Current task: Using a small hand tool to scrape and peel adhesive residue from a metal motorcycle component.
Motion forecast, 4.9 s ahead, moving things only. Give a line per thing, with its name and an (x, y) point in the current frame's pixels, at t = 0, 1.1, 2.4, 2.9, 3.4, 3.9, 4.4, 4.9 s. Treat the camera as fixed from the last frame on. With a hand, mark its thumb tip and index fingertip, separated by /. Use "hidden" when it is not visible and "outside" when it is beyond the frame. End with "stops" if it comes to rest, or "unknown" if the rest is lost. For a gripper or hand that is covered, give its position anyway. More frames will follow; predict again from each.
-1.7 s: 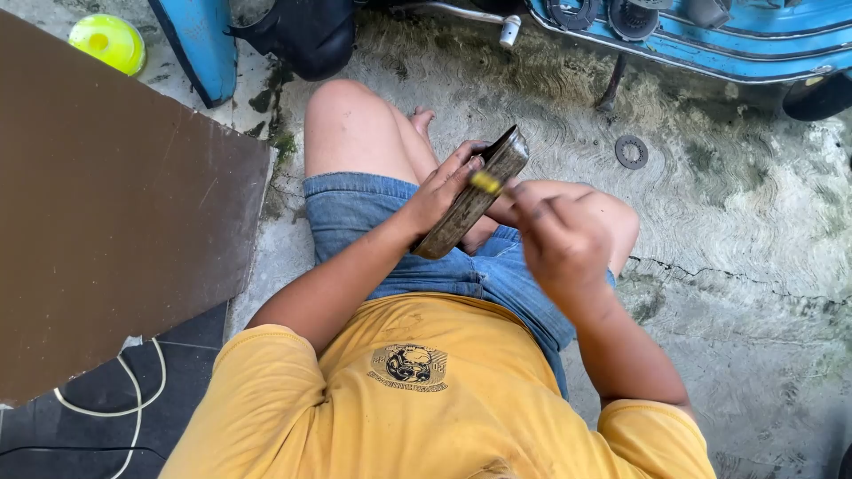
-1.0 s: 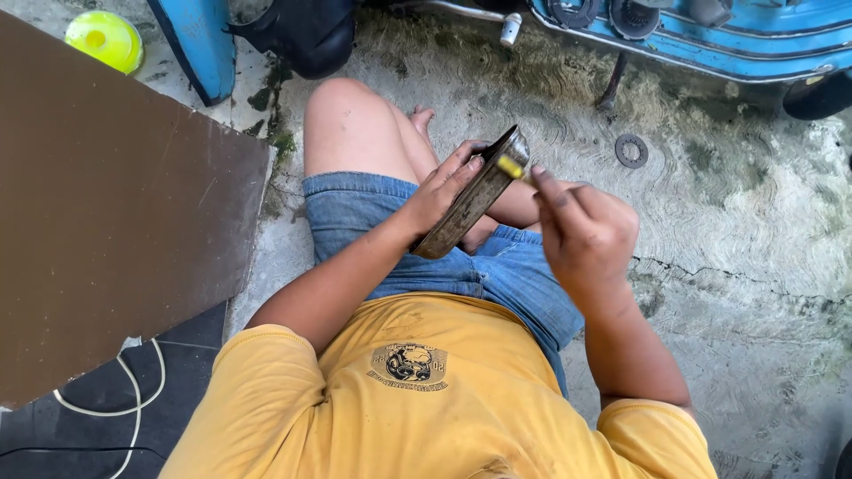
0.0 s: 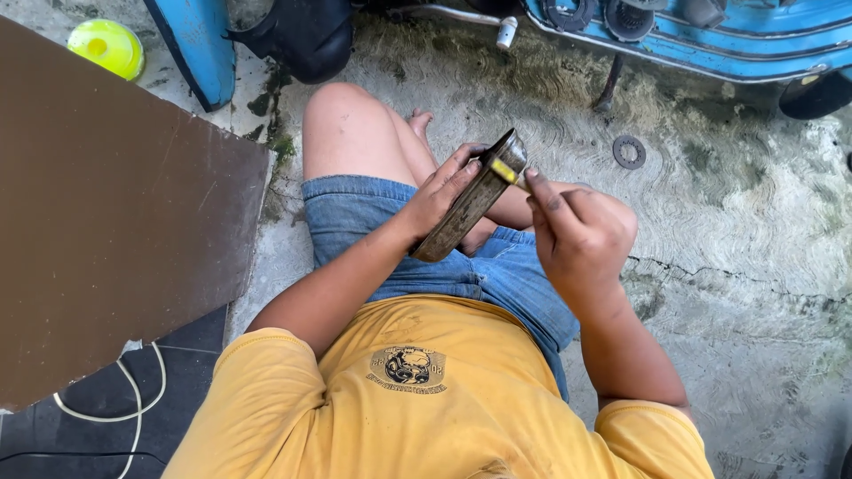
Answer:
small yellow brush: (514, 178) (507, 183) (506, 180) (471, 219) (510, 180) (458, 235) (501, 182) (465, 219)
right hand: (533, 197)/(521, 179) (537, 196)/(523, 175) (532, 193)/(522, 176) (499, 228)/(490, 216) (537, 192)/(525, 177) (493, 244)/(476, 230) (532, 192)/(515, 176) (496, 229)/(483, 214)

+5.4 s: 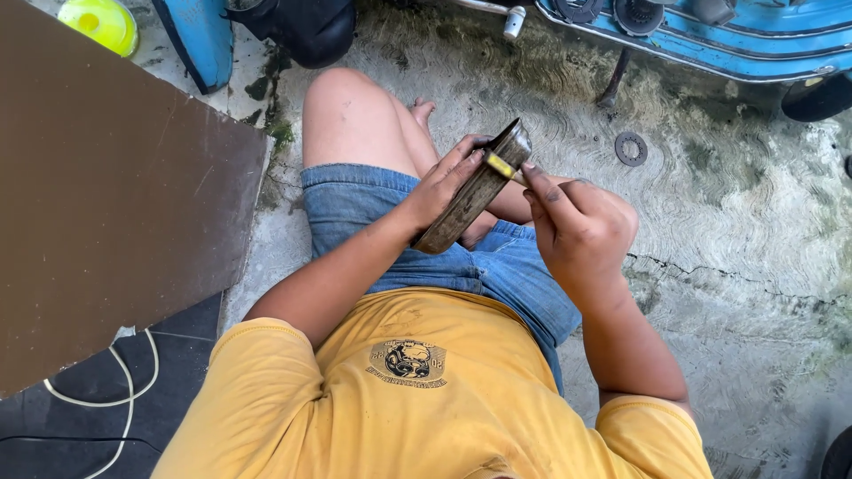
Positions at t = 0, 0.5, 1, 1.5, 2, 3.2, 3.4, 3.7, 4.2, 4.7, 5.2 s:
small yellow brush: (510, 173) (464, 220) (517, 172) (486, 201) (493, 194) (488, 202) (521, 169) (508, 176) (468, 224) (525, 167) (475, 209)
right hand: (535, 185)/(526, 169) (495, 228)/(480, 215) (538, 188)/(529, 165) (512, 209)/(502, 194) (526, 201)/(510, 184) (529, 218)/(512, 210) (549, 191)/(536, 170) (544, 193)/(529, 178) (504, 236)/(487, 223) (554, 189)/(543, 165) (509, 223)/(494, 201)

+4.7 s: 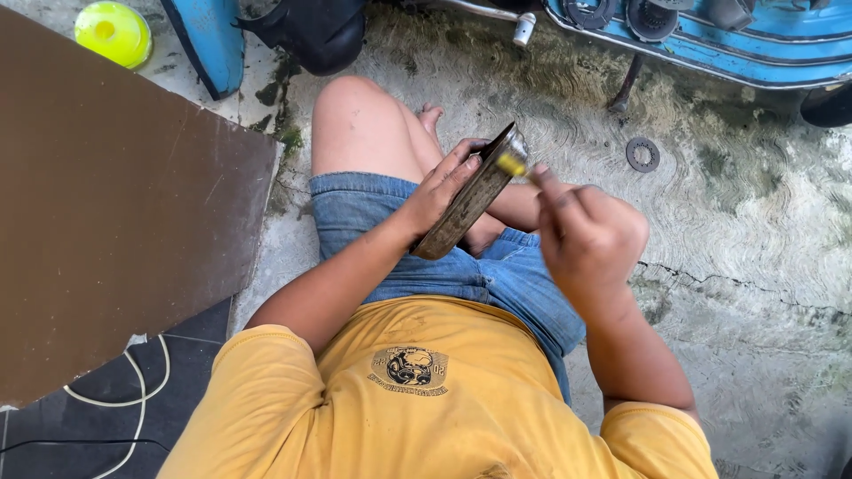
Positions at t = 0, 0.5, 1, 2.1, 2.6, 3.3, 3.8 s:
small yellow brush: (522, 172) (474, 215) (503, 183) (479, 212) (512, 181) (510, 177) (487, 198)
right hand: (551, 193)/(539, 169) (508, 228)/(492, 206) (531, 206)/(524, 190) (512, 229)/(496, 211) (535, 197)/(527, 174) (542, 192)/(529, 171) (515, 214)/(502, 190)

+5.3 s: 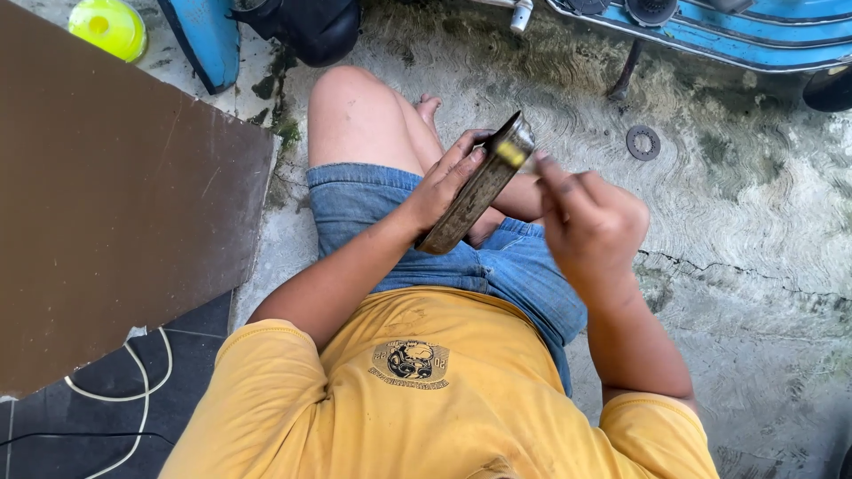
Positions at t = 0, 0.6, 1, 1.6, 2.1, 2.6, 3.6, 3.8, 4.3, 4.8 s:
small yellow brush: (520, 161) (484, 196) (485, 195) (488, 190) (528, 152) (482, 198) (490, 196) (485, 199) (495, 189) (522, 163)
right hand: (550, 176)/(539, 159) (511, 209)/(501, 190) (519, 205)/(505, 193) (516, 203)/(502, 183) (551, 173)/(544, 148) (509, 212)/(500, 195) (526, 194)/(517, 183) (517, 208)/(503, 191) (526, 186)/(516, 195) (549, 173)/(534, 159)

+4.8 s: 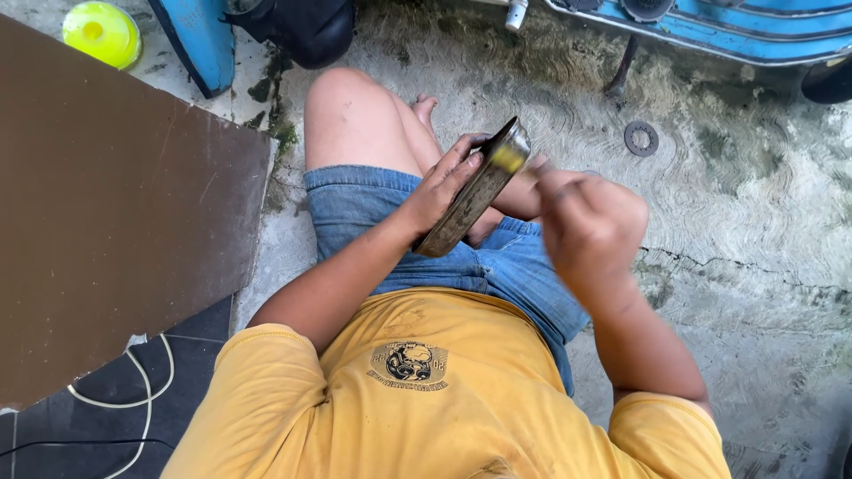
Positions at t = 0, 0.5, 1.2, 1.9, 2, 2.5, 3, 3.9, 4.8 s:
small yellow brush: (518, 165) (463, 223) (448, 235) (468, 215) (509, 170) (449, 232) (511, 165) (510, 181) (479, 212)
right hand: (545, 174)/(530, 160) (499, 232)/(481, 215) (485, 246)/(464, 228) (506, 220)/(494, 205) (536, 183)/(528, 170) (478, 242)/(465, 226) (539, 184)/(528, 163) (535, 183)/(523, 174) (524, 219)/(508, 209)

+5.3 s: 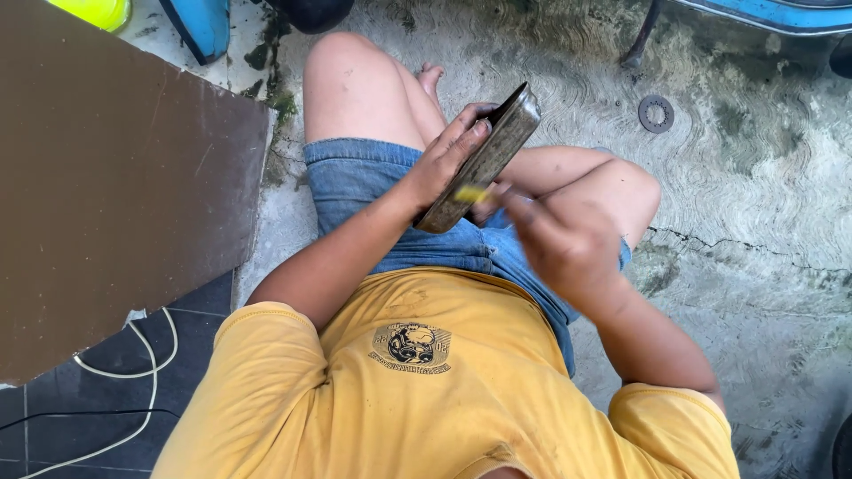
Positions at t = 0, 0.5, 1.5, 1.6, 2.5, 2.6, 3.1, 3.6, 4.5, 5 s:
small yellow brush: (481, 197) (498, 182) (517, 163) (490, 186) (517, 166) (475, 204) (529, 151) (473, 206) (470, 206) (518, 158)
right hand: (516, 208)/(501, 190) (527, 173)/(509, 161) (534, 179)/(533, 155) (520, 199)/(505, 181) (538, 166)/(527, 150) (509, 215)/(496, 201) (554, 160)/(544, 147) (508, 216)/(495, 202) (508, 213)/(491, 200) (544, 159)/(538, 154)

